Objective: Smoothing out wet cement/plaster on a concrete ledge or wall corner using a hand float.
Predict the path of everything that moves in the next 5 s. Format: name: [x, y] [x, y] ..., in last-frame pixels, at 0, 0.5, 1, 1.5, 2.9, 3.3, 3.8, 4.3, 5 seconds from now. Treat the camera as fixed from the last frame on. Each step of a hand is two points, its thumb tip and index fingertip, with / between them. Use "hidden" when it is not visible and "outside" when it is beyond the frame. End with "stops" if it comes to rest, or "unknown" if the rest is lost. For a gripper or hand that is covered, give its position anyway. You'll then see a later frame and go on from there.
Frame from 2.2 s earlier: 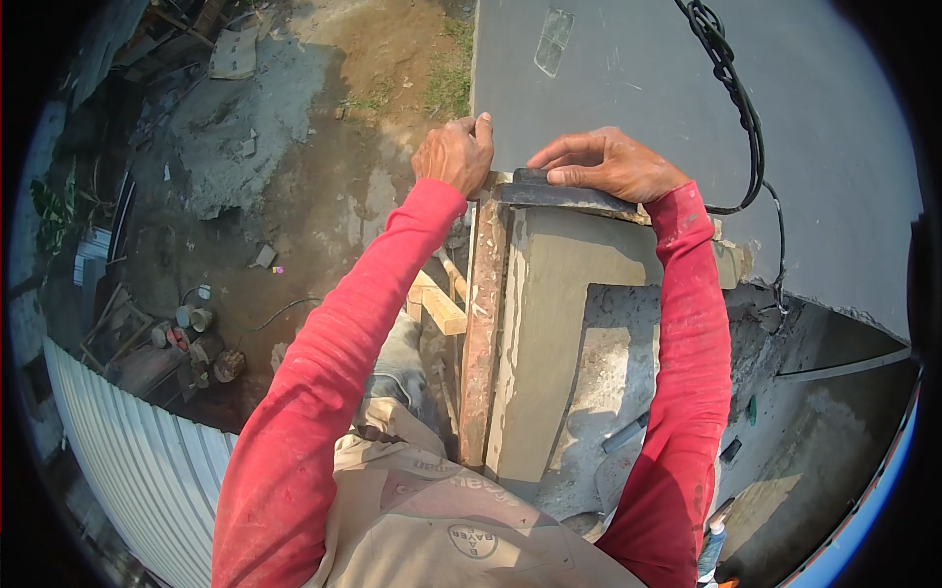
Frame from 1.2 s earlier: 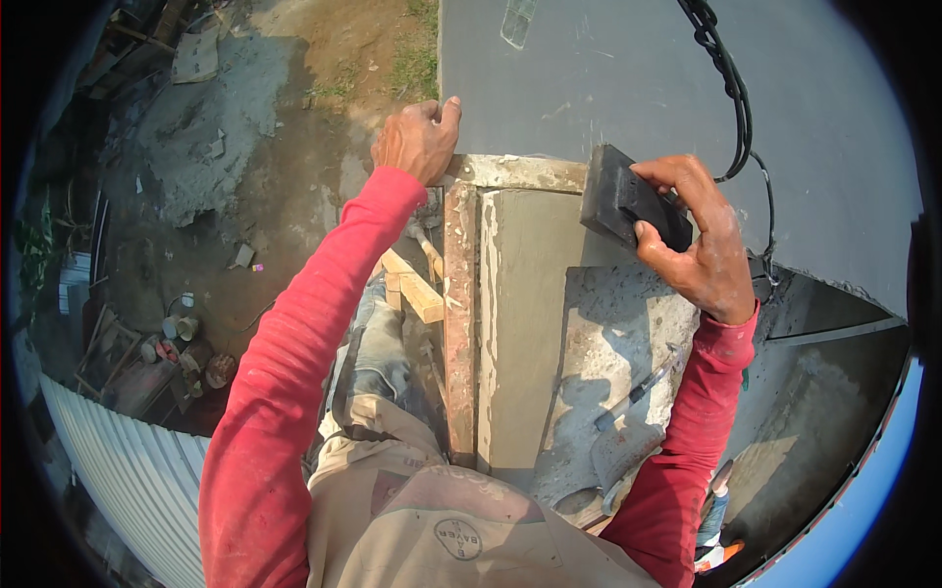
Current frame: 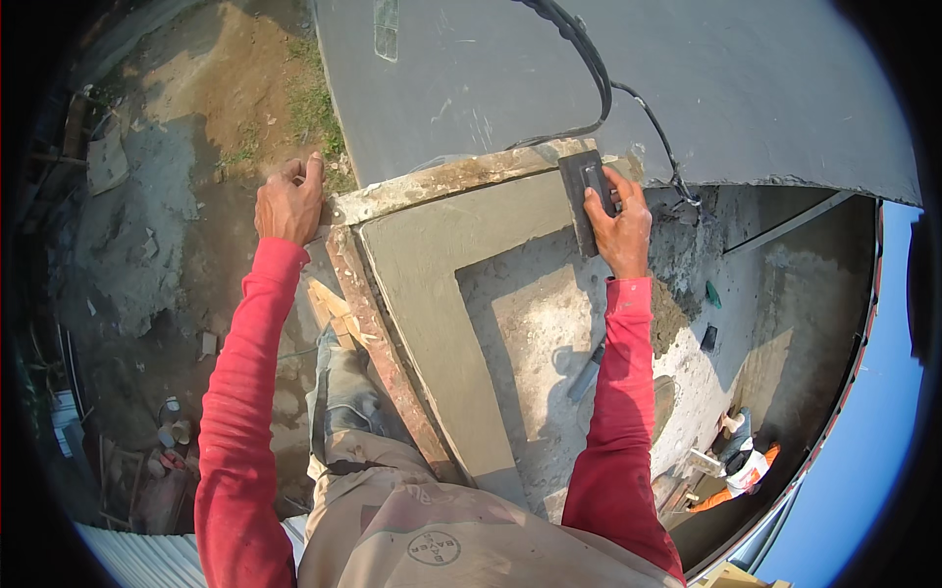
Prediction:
black rectangular hand float: [587, 201] [530, 238] [515, 249] [546, 219] [433, 283] [488, 206] [390, 195] [489, 406] [583, 492]
left hand: [316, 157]/[314, 182] [313, 155]/[308, 182] [315, 158]/[311, 182] [317, 158]/[311, 181] [316, 155]/[311, 179] [321, 151]/[315, 177] [322, 145]/[314, 166] [322, 144]/[310, 158] [310, 128]/[298, 141]
right hand: [586, 196]/[601, 173] [535, 243]/[543, 206] [517, 259]/[524, 216] [550, 224]/[564, 189] [434, 292]/[448, 246] [486, 207]/[512, 174] [401, 208]/[391, 164] [502, 419]/[485, 393] [589, 504]/[601, 471]

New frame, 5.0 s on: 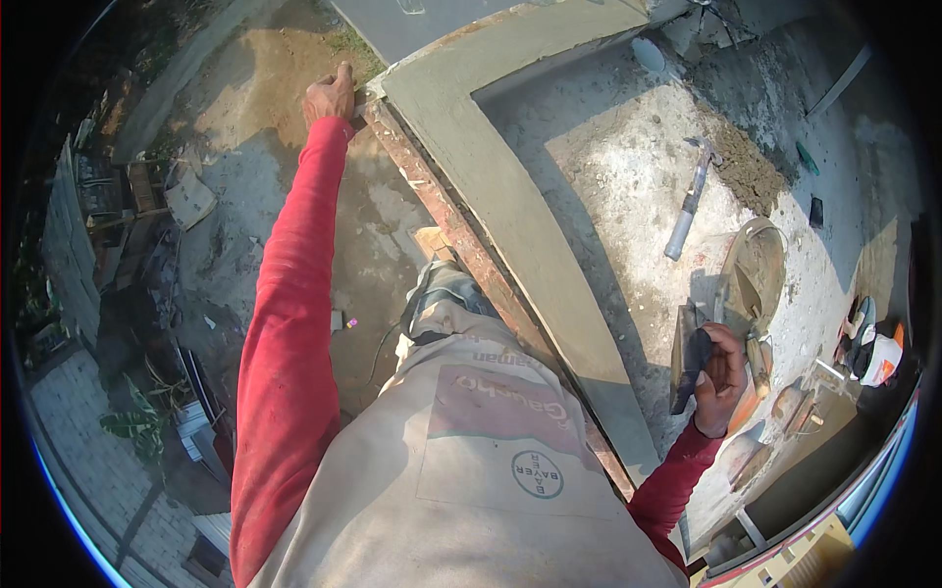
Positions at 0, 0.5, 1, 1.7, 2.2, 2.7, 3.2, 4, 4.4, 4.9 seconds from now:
black rectangular hand float: [687, 357] [725, 410] [721, 272] [749, 318] [688, 352] [591, 269] [555, 197] [513, 154] [485, 110] [466, 60]
left hand: [345, 65]/[342, 82] [328, 54]/[328, 72] [329, 53]/[326, 72] [335, 56]/[339, 71] [462, 239]/[459, 193] [373, 77]/[352, 65] [396, 75]/[387, 76] [434, 98]/[417, 78] [424, 95]/[412, 85] [411, 95]/[405, 89]
right hand: [696, 372]/[706, 328] [745, 420]/[748, 399] [746, 264]/[737, 256] [761, 324]/[754, 310] [730, 361]/[729, 338] [607, 292]/[578, 261] [586, 230]/[547, 244] [548, 192]/[519, 204] [542, 134]/[484, 147] [503, 79]/[470, 95]

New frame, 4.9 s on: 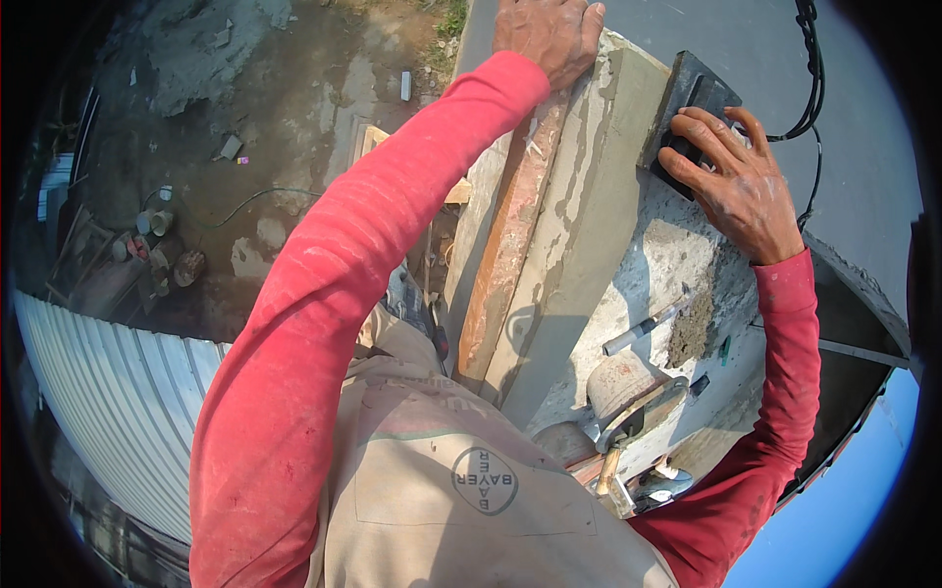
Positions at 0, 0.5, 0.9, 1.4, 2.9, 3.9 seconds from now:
black rectangular hand float: [689, 123] [667, 140] [709, 343] [629, 412] [661, 122] [665, 114]
left hand: [577, 57]/[571, 44] [586, 50]/[587, 24] [574, 7]/[562, 0] outside outside/[564, 15] outside/[570, 13]
right hand: [687, 164]/[662, 147] [682, 187]/[649, 144] [712, 370]/[724, 334] [659, 412]/[649, 402] [669, 153]/[654, 100] [681, 136]/[681, 85]

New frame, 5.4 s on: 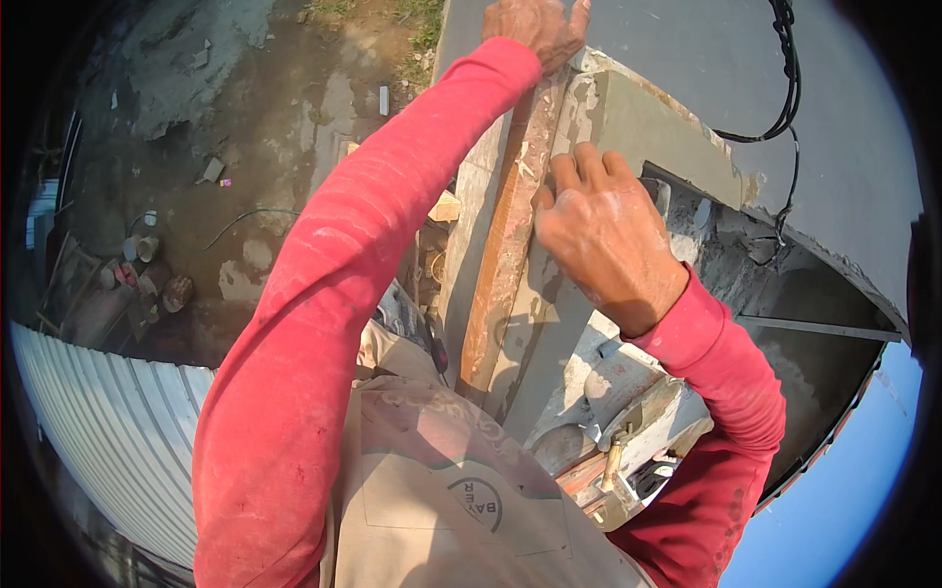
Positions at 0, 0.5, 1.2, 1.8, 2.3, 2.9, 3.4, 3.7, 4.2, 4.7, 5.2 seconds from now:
black rectangular hand float: [645, 198] [636, 226] [626, 142] [658, 227] [611, 182] [685, 120] [682, 32] [613, 243] [602, 299] [614, 126] [634, 251]
left hand: [490, 20]/[540, 22] [487, 17]/[533, 13] [496, 6]/[534, 2] [518, 71]/[547, 44] [541, 53]/[538, 27] [570, 12]/[544, 13] [576, 6]/[544, 19] [576, 15]/[546, 21] [571, 23]/[544, 22] [561, 22]/[537, 16] [552, 23]/[532, 11]
right hand: [571, 215]/[578, 218] [558, 249]/[568, 251] [630, 130]/[669, 116] [645, 215]/[682, 210] [621, 165]/[655, 156] [677, 101]/[707, 94] [600, 77]/[586, 55] [547, 267]/[547, 262] [539, 306]/[534, 289] [622, 117]/[659, 101] [628, 242]/[667, 227]

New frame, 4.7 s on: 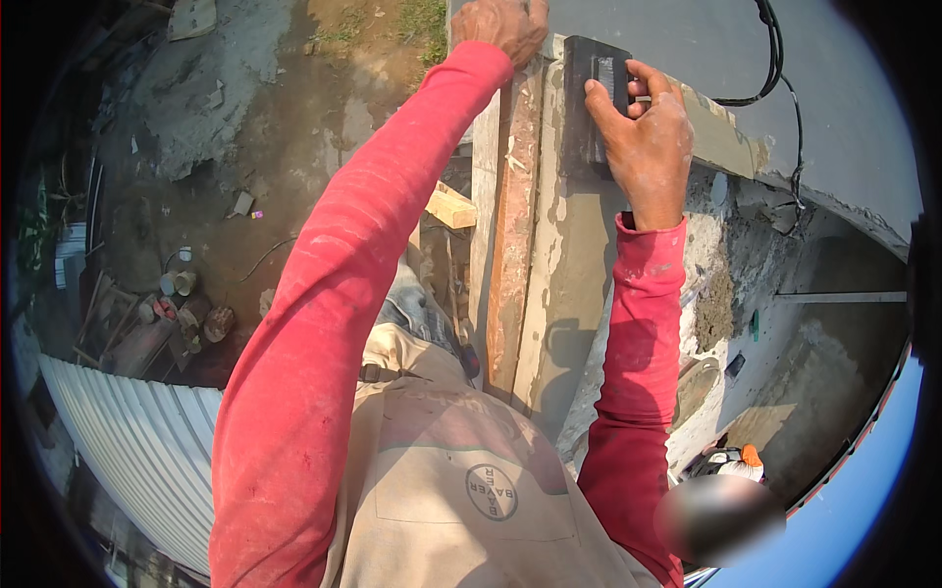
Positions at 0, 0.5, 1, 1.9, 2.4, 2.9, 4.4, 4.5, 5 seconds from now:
black rectangular hand float: [598, 107] [641, 232] [607, 162] [637, 215] [593, 282] hidden [680, 368] [680, 367] [680, 381]
left hand: [537, 17]/[516, 16] [530, 20]/[510, 13] [523, 21]/[505, 9] [528, 17]/[510, 8] [528, 17]/[510, 9] [538, 16]/[519, 10] outside outside outside
right hand: [602, 97]/[639, 74] [632, 223]/[672, 203] [613, 154]/[650, 129] [616, 209]/[655, 188] [604, 271]/[643, 240] [571, 76]/[556, 44] [688, 381]/[686, 367] [687, 381]/[687, 367] [688, 396]/[687, 384]

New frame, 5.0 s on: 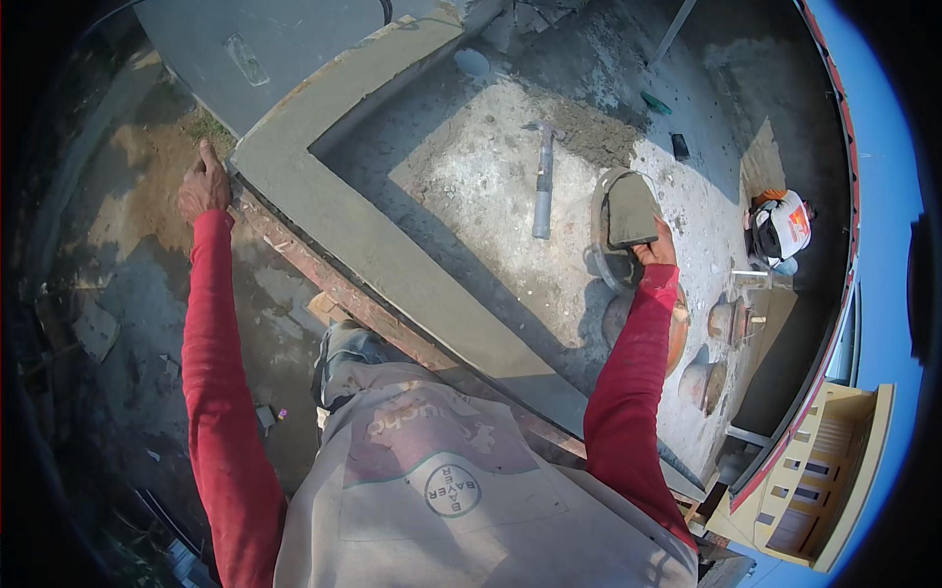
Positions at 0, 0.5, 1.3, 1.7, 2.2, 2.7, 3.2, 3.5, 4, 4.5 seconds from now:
black rectangular hand float: [631, 210] [472, 257] [456, 258] [448, 235] [467, 223] [383, 252] [377, 253] [384, 248] [348, 219] [505, 341]
left hand: [206, 139]/[203, 157] [223, 153]/[222, 149] [237, 149]/[219, 146] [237, 150]/[215, 149] [231, 154]/[218, 153] [228, 149]/[220, 150] [229, 142]/[224, 145] [231, 147]/[226, 155] stops
right hand: [649, 213]/[640, 206] [499, 271]/[464, 242] [478, 278]/[430, 268] [462, 254]/[421, 229] [472, 242]/[456, 201] [393, 251]/[361, 214] [388, 248]/[357, 215] [412, 260]/[380, 227] [375, 226]/[338, 196] [515, 353]/[481, 335]

